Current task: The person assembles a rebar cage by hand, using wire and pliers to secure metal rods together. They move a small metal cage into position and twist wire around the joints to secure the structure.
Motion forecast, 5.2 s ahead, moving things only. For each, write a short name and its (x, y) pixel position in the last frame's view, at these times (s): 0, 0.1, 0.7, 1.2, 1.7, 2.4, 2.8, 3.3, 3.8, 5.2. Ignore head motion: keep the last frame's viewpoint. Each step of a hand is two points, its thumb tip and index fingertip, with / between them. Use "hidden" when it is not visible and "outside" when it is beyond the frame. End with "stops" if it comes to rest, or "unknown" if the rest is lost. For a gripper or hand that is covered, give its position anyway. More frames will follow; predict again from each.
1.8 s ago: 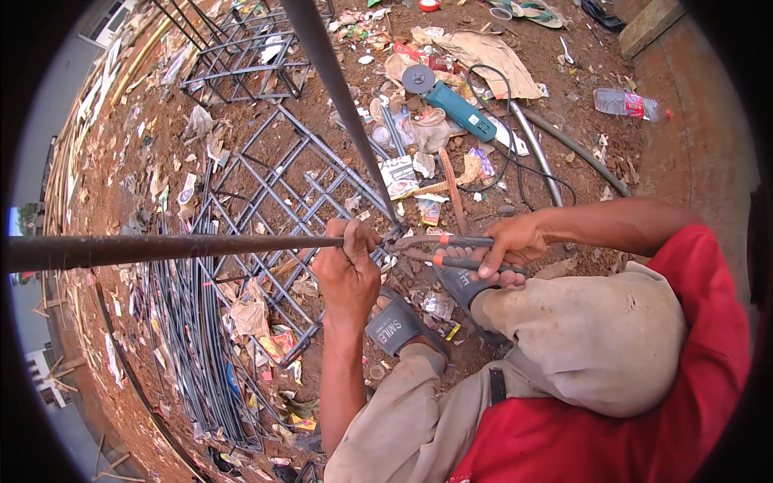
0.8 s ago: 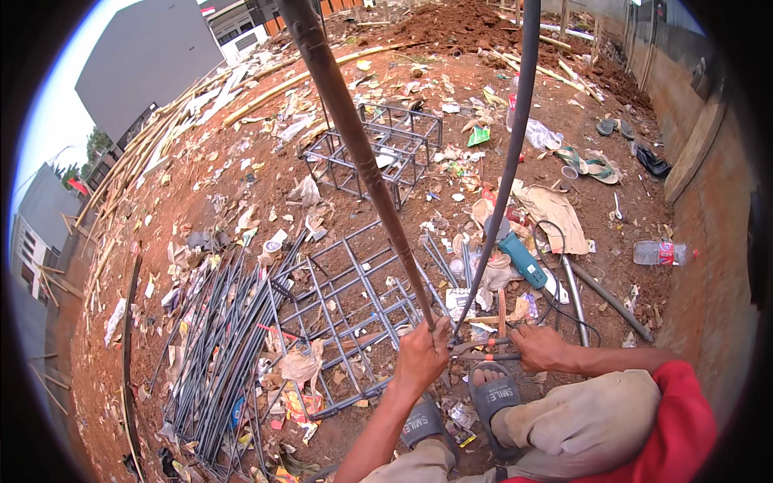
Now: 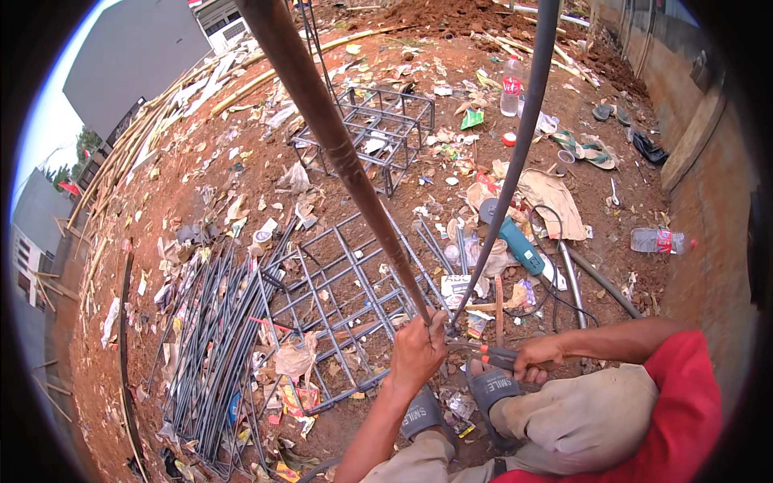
pliers with orange and black handles: (486, 354) (482, 360) (484, 351) (486, 341) (484, 353) (481, 358) (509, 351) (529, 346) (529, 346) hidden
rebar cage with two long rods: (347, 302) (345, 304) (393, 300) (395, 299) (396, 298) (397, 299) (403, 299) (383, 313) stops
left hand: (442, 317)/(440, 319) (439, 318)/(437, 319) (436, 317)/(433, 324) (434, 315)/(431, 321) (434, 315)/(432, 325) (430, 315)/(429, 326) (434, 316)/(432, 328) (425, 332)/(417, 310) (417, 395)/(416, 385) (526, 344)/(518, 272)
right hand: (515, 377)/(509, 381) (512, 377)/(506, 385) (509, 374)/(511, 382) (515, 363)/(516, 330) (516, 375)/(520, 367) (497, 381)/(510, 372) (517, 379)/(522, 373) (475, 370)/(463, 356) (446, 370)/(442, 363) (550, 335)/(524, 327)

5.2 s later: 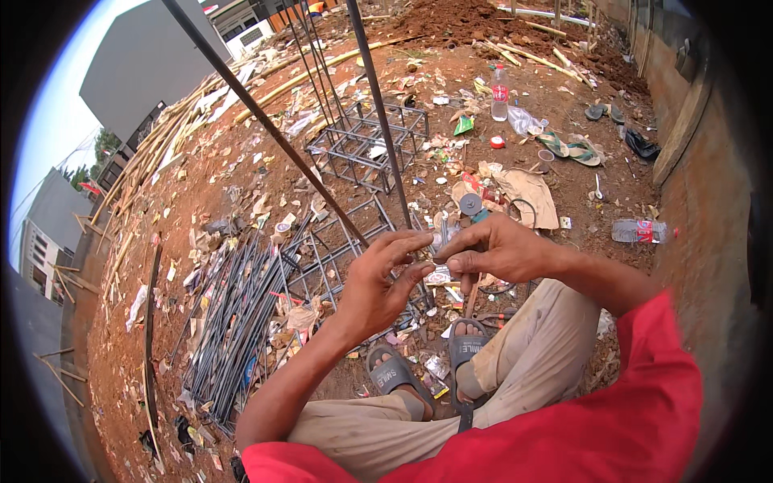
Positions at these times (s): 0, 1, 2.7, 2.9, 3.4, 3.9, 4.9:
short piece of tie wire: (431, 257) (434, 285) (449, 285) (450, 284) (456, 255) (451, 273) (454, 275)
left hand: (429, 267)/(421, 222) (412, 307)/(426, 292) (452, 307)/(449, 306) (451, 305)/(446, 306) (446, 270)/(443, 277) (447, 289)/(443, 295) (450, 297)/(448, 292)
right hand: (452, 266)/(440, 264) (452, 298)/(433, 269) (455, 275)/(466, 275) (456, 273)/(466, 275) (470, 252)/(466, 248) (468, 273)/(463, 266) (464, 269)/(466, 269)

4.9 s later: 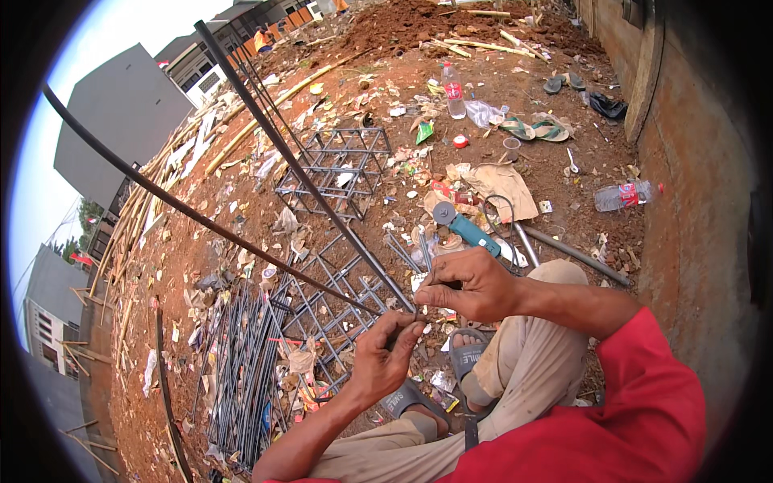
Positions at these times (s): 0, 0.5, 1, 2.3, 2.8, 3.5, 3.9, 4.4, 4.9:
teal angle grinder: (469, 231) (469, 231) (469, 231) (470, 227) (448, 161) (442, 81) (500, 236) (508, 257) (507, 259)
short piece of tie wire: (418, 307) (421, 305) (422, 299) (298, 321) (293, 319) (301, 317) (308, 317) (319, 311) (324, 312)
left hand: (420, 328)/(418, 323) (427, 333)/(425, 327) (426, 329)/(419, 319) (292, 337)/(290, 332) (291, 339)/(288, 336) (299, 333)/(297, 327) (302, 334)/(298, 330) (318, 328)/(313, 321) (326, 329)/(322, 321)
right hand: (423, 301)/(428, 298) (423, 300)/(428, 298) (423, 292)/(433, 292) (474, 255)/(485, 233) (448, 189)/(453, 182) (457, 122)/(461, 108) (502, 267)/(513, 253) (515, 285)/(524, 268) (518, 286)/(525, 269)

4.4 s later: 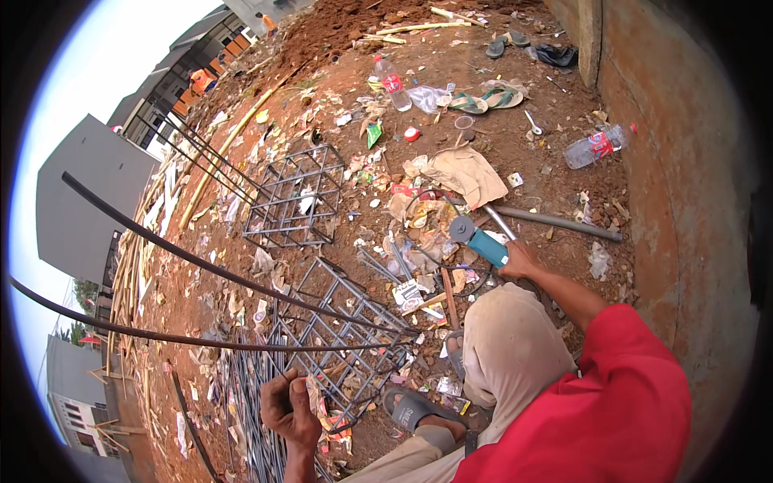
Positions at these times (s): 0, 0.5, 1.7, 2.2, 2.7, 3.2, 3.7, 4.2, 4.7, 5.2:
short piece of tie wire: (294, 366) (295, 369) (281, 375) (240, 382) (224, 387) (226, 386) (231, 392) (233, 392) (228, 393) (209, 396)
left hand: (296, 383)/(291, 377) (301, 385)/(297, 378) (279, 392)/(281, 380) (245, 400)/(245, 389) (236, 402)/(235, 395) (235, 402)/(233, 394) (241, 406)/(239, 400) (241, 406)/(240, 398) (239, 407)/(238, 397) (225, 412)/(225, 405)
right hand: (501, 272)/(508, 251) (506, 270)/(509, 250) (509, 258)/(511, 250) stops

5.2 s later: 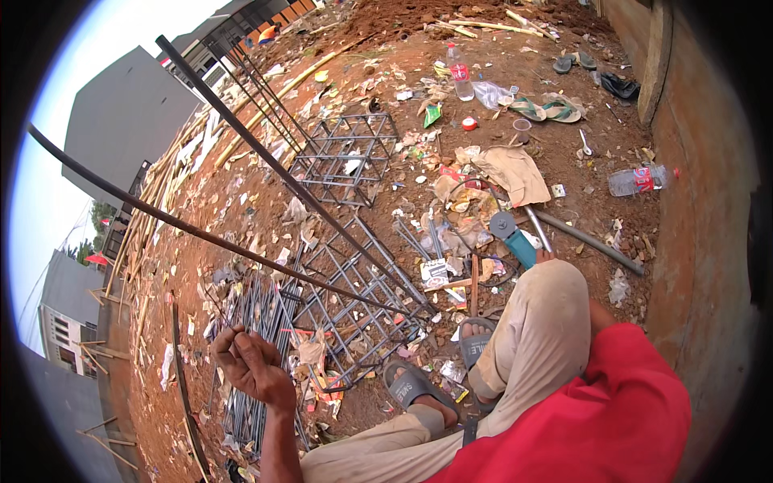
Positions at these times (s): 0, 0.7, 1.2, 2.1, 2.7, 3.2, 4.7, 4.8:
teal angle grinder: (518, 243) (521, 244) (522, 241) (521, 242) (499, 209) (471, 174) (469, 183) (469, 183)
short piece of tie wire: (225, 318) (213, 327) (217, 333) (198, 331) (182, 331) (190, 338) (373, 328) (384, 341)
left hand: (238, 338)/(239, 330) (228, 342)/(225, 335) (232, 347)/(228, 341) (218, 347)/(211, 339) (201, 345)/(195, 340) (205, 350)/(204, 348) (381, 338)/(380, 338) (391, 349)/(392, 346)
right hand: (533, 264)/(537, 252) (535, 265)/(540, 251) (540, 269)/(546, 254) (537, 274)/(544, 257) (505, 240)/(516, 223) (471, 200)/(486, 185) (383, 323)/(386, 312) (392, 343)/(394, 328)

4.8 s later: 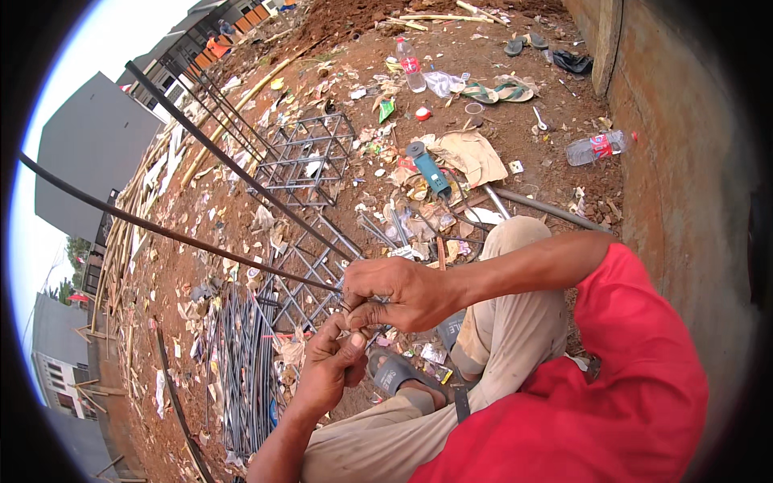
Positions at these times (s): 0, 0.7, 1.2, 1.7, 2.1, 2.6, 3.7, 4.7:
rebar cage with two long rods: (316, 286) (316, 286) (321, 304) (321, 302) (315, 306) (301, 300) (264, 262) (254, 257)
short piece of tie wire: (347, 322) (395, 255) (397, 282) hidden hidden hidden hidden hidden
left hand: (355, 330)/(357, 328) (392, 368)/(379, 357) (392, 337)/(377, 316) (395, 329)/(388, 310) (394, 327)/(384, 303) (353, 310)/(356, 297) (293, 246)/(304, 249) (291, 256)/(295, 254)
right hand: (353, 322)/(353, 308) (406, 279)/(407, 279) (402, 299)/(401, 282) (407, 296)/(412, 283) (399, 289)/(403, 278) (336, 253)/(348, 245) (273, 196)/(288, 189) (287, 210)/(295, 204)

